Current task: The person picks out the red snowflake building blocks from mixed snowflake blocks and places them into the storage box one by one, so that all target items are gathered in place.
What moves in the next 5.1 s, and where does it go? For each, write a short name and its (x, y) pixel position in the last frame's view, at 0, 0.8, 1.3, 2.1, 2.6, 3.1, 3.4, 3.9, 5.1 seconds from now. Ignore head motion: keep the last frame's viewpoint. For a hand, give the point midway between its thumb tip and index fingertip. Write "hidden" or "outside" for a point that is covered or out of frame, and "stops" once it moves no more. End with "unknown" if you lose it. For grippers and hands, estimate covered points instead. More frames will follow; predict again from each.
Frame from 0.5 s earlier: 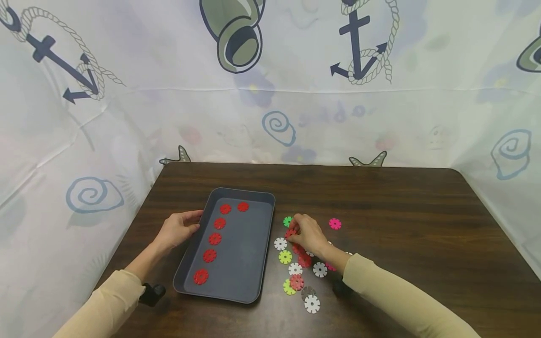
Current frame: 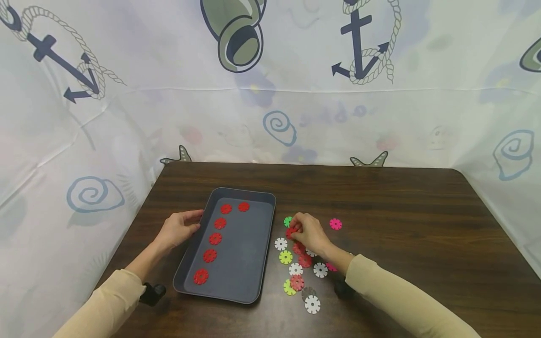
red snowflake block: (292, 232) (290, 222) (273, 212) (243, 213) (240, 218) stops
right hand: (284, 232) (284, 219) (267, 210) (238, 211) (234, 215) stops

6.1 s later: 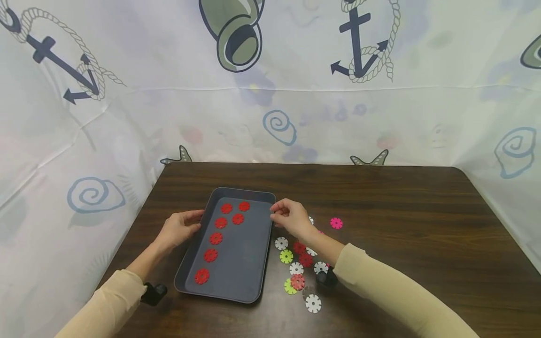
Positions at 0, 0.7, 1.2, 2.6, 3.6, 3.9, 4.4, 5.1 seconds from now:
red snowflake block: (299, 248) (299, 248) (299, 248) (299, 247) (301, 243) (300, 243) (297, 240) (274, 224)
right hand: (265, 214) (286, 227) (291, 235) (290, 247) (291, 243) (291, 242) (290, 237) (267, 223)

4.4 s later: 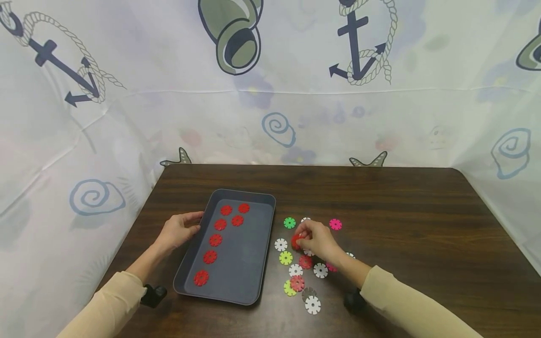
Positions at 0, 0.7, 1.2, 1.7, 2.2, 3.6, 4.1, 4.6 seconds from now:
red snowflake block: (297, 242) (273, 226) (247, 225) (240, 229) (235, 233) stops
right hand: (290, 239) (266, 224) (241, 222) (233, 226) (227, 230) (227, 230) (228, 228) (231, 226)

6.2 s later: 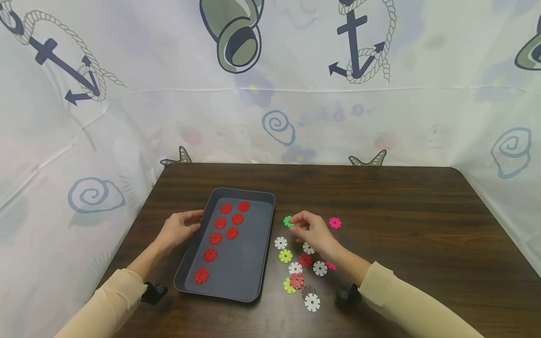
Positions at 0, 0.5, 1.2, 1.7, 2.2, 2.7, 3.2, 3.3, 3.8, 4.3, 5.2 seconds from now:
red snowflake block: (305, 260) (305, 260) (305, 260) (304, 260) (304, 259) (305, 259) (305, 258) (305, 258) (306, 257) (300, 249) (272, 237)
right hand: (283, 227) (294, 238) (298, 254) (296, 258) (296, 260) (296, 260) (298, 260) (298, 259) (298, 257) (292, 248) (264, 235)

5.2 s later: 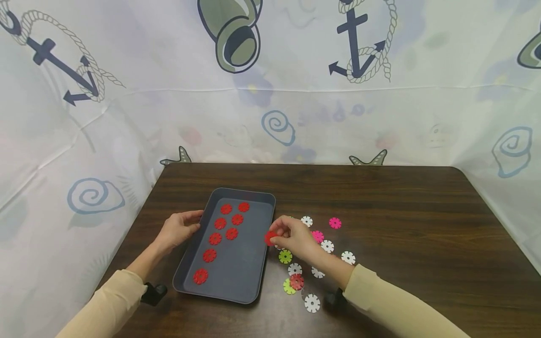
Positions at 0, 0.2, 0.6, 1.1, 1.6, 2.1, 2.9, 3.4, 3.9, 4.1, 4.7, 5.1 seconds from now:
red snowflake block: (271, 238) (261, 238) (245, 238) (235, 240) (232, 242) (230, 246) stops
right hand: (263, 236) (254, 235) (238, 236) (229, 237) (225, 238) (223, 243) (220, 245) (220, 246) (220, 246) (221, 246) (221, 243) (224, 241)

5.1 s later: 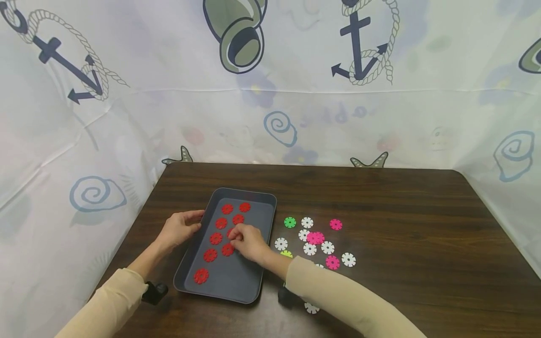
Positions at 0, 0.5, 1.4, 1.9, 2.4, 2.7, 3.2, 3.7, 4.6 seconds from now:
right hand: (225, 241) (234, 236) (269, 239) (281, 251) (287, 262) (289, 270) (289, 278) stops

